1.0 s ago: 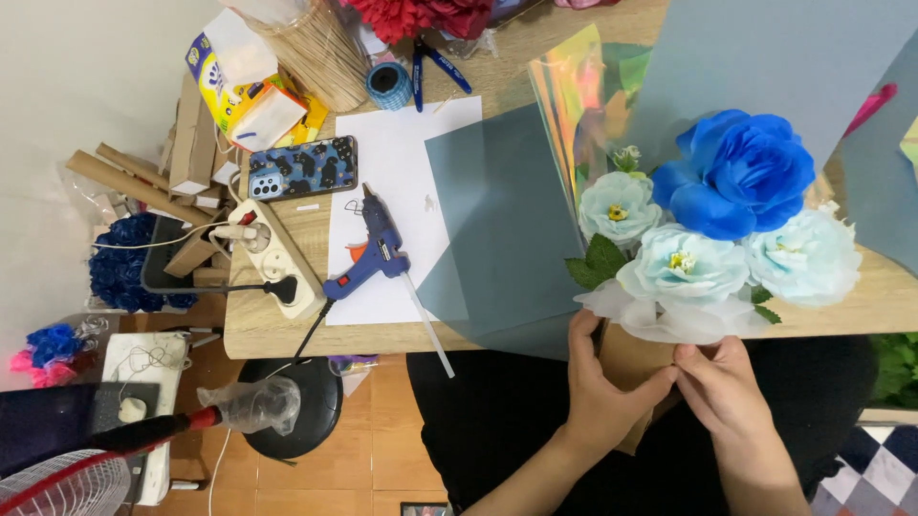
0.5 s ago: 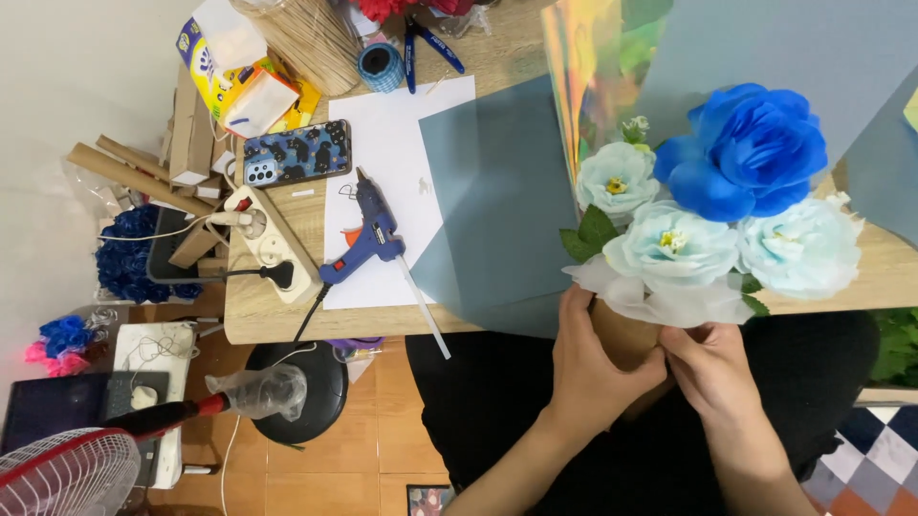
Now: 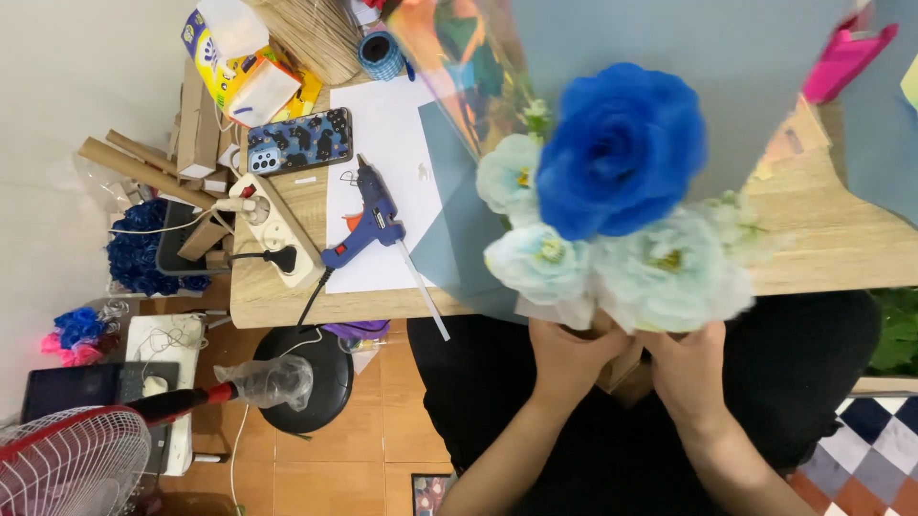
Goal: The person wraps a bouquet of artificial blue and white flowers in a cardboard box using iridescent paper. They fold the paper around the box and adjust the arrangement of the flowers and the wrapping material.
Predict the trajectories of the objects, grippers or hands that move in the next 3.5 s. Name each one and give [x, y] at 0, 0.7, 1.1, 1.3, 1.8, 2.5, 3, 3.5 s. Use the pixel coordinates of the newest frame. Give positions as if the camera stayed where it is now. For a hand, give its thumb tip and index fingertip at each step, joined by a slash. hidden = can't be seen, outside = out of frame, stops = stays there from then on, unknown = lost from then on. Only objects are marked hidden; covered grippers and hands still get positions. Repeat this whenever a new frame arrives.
blue and white flower bouquet in cardboard box: [624, 215] [433, 230] [414, 278] [381, 298] [316, 353] outside outside outside
left hand: [630, 323]/[589, 266] [509, 323]/[501, 275] [475, 345]/[455, 315] [452, 347]/[440, 314] [391, 376]/[373, 347] outside outside outside
right hand: [628, 311]/[663, 265] [532, 367]/[543, 280] [500, 388]/[498, 299] [475, 407]/[476, 325] [441, 431]/[422, 350] outside/[295, 476] outside unknown

